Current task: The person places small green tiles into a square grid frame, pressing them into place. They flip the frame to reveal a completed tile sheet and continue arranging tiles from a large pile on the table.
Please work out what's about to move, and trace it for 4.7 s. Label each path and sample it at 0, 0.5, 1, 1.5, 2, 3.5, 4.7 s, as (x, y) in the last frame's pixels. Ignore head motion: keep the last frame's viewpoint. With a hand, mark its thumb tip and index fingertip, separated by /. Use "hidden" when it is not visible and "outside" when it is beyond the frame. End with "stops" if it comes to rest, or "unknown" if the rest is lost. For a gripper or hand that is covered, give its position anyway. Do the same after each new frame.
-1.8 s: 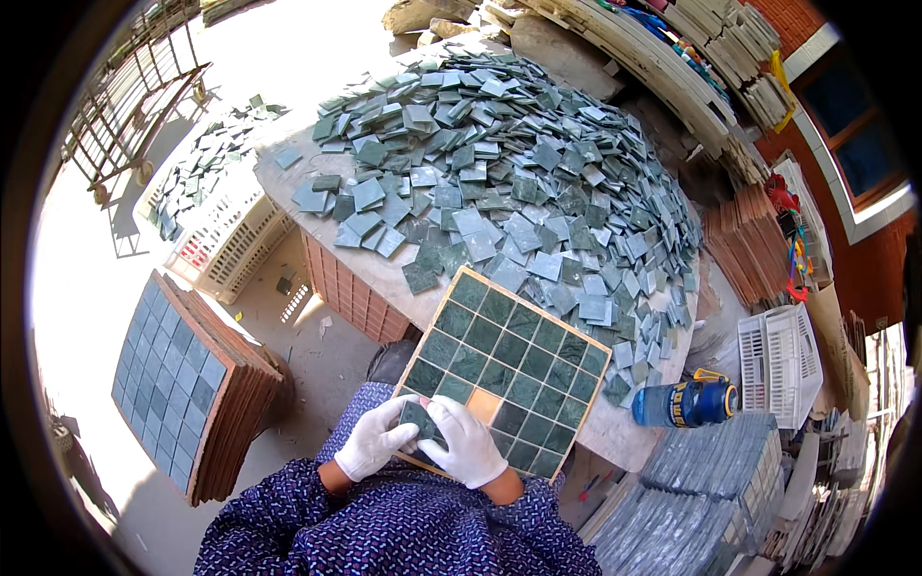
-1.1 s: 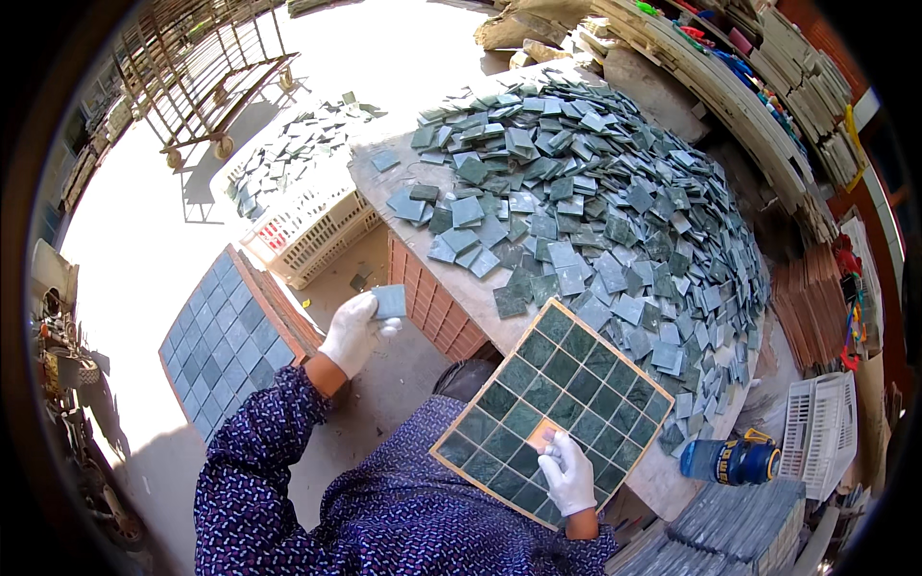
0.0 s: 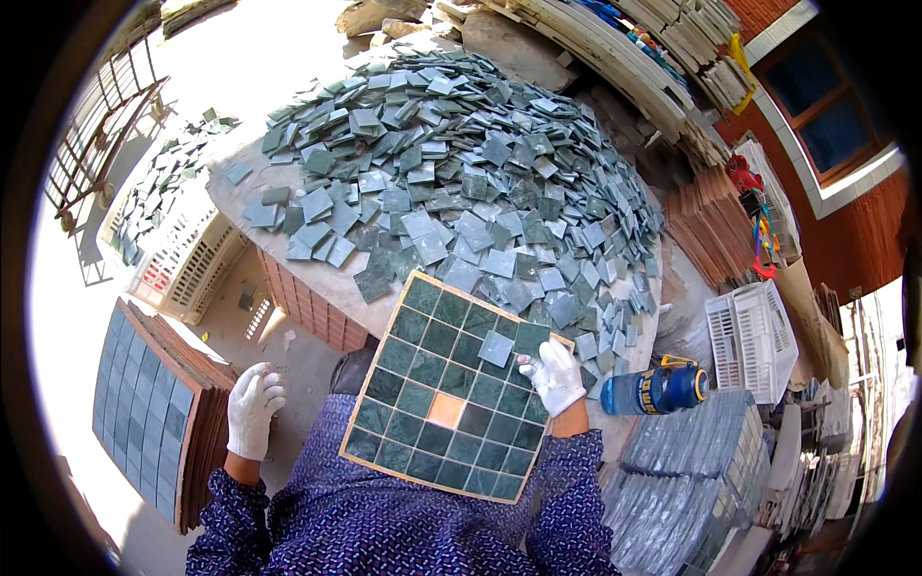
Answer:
yellow square grid frame: (458, 389) (458, 389) (463, 389) (455, 386) (460, 388) (442, 394) (499, 403)
orange-brown backing tray: (310, 307) (310, 307) (310, 307) (310, 307) (310, 307) (310, 307) (279, 313)
small dark green tile: (532, 340) (447, 406) (445, 408) (445, 408) hidden hidden hidden
small pale blue-green tile: (497, 348) (496, 348) (495, 347) (528, 299) hidden hidden hidden
left hand: (255, 373)/(267, 364) (278, 388)/(290, 381) (422, 452)/(435, 417) (432, 452)/(439, 409) (331, 418)/(320, 384) (309, 319)/(300, 310) (281, 310)/(288, 315)
right hand: (546, 344)/(537, 339) (457, 407)/(457, 389) (495, 369)/(513, 342) (520, 315)/(546, 292) (372, 453)/(386, 402) (524, 458)/(545, 442) (506, 459)/(525, 442)

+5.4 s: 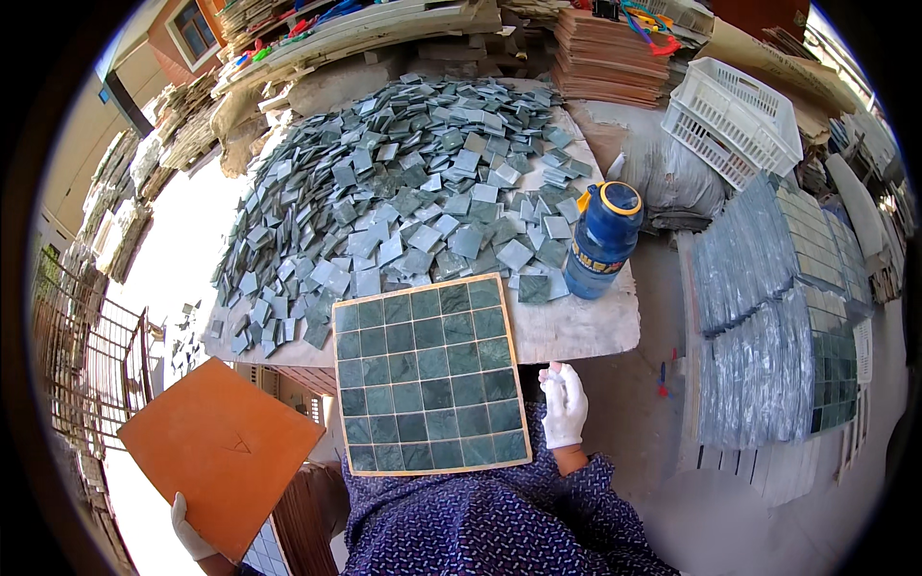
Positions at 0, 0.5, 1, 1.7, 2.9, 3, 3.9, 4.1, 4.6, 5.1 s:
yellow square grid frame: (431, 377) (431, 377) hidden hidden (392, 378) (398, 385) (436, 391) (437, 393) (437, 395) (437, 383)
orange-brown backing tray: (220, 454) (296, 382) (335, 373) (421, 384) (395, 474) hidden hidden hidden hidden hidden
left hand: (180, 492)/(192, 474) (254, 481)/(262, 437) (285, 454)/(305, 413) (355, 400)/(359, 418) (288, 389)/(290, 358) (318, 397)/(317, 379) (355, 361)/(348, 339) (348, 356)/(344, 337) (349, 322)/(347, 312) (408, 363)/(392, 333)
right hand: (549, 379)/(550, 365) (463, 420)/(420, 393) (567, 408)/(520, 377) (549, 420)/(554, 427) (530, 315)/(531, 297) (526, 323)/(525, 313) (559, 412)/(559, 412) (537, 464)/(560, 448) (506, 478)/(541, 434) (531, 383)/(555, 359)

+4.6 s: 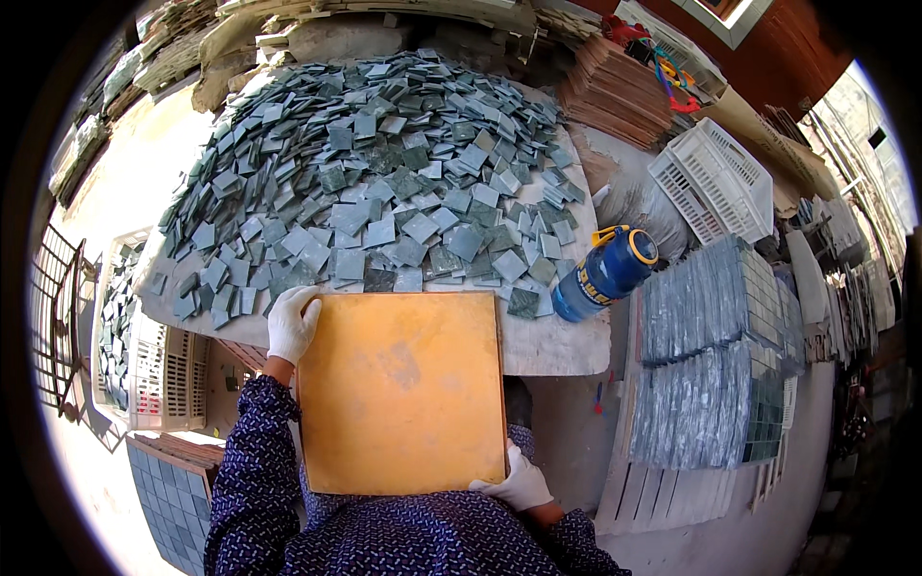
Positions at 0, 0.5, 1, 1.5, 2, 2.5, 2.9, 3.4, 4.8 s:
yellow square grid frame: (402, 392) (401, 378) (401, 378) (401, 378) (401, 378) (410, 381) (394, 393) (417, 181) (391, 195)
left hand: (317, 301)/(315, 288) (388, 359)/(375, 324) (488, 458)/(483, 453) (480, 431)/(474, 417) (486, 468)/(482, 461) (334, 472)/(317, 450) (311, 463)/(307, 449) (306, 243)/(287, 219) (379, 470)/(362, 421)
right hand: (473, 483)/(501, 440) (517, 395)/(535, 373) (472, 336)/(470, 331) (479, 332)/(466, 336) (436, 365)/(439, 347) (509, 452)/(521, 432) (526, 457)/(526, 434) (501, 247)/(548, 226) (435, 456)/(444, 400)

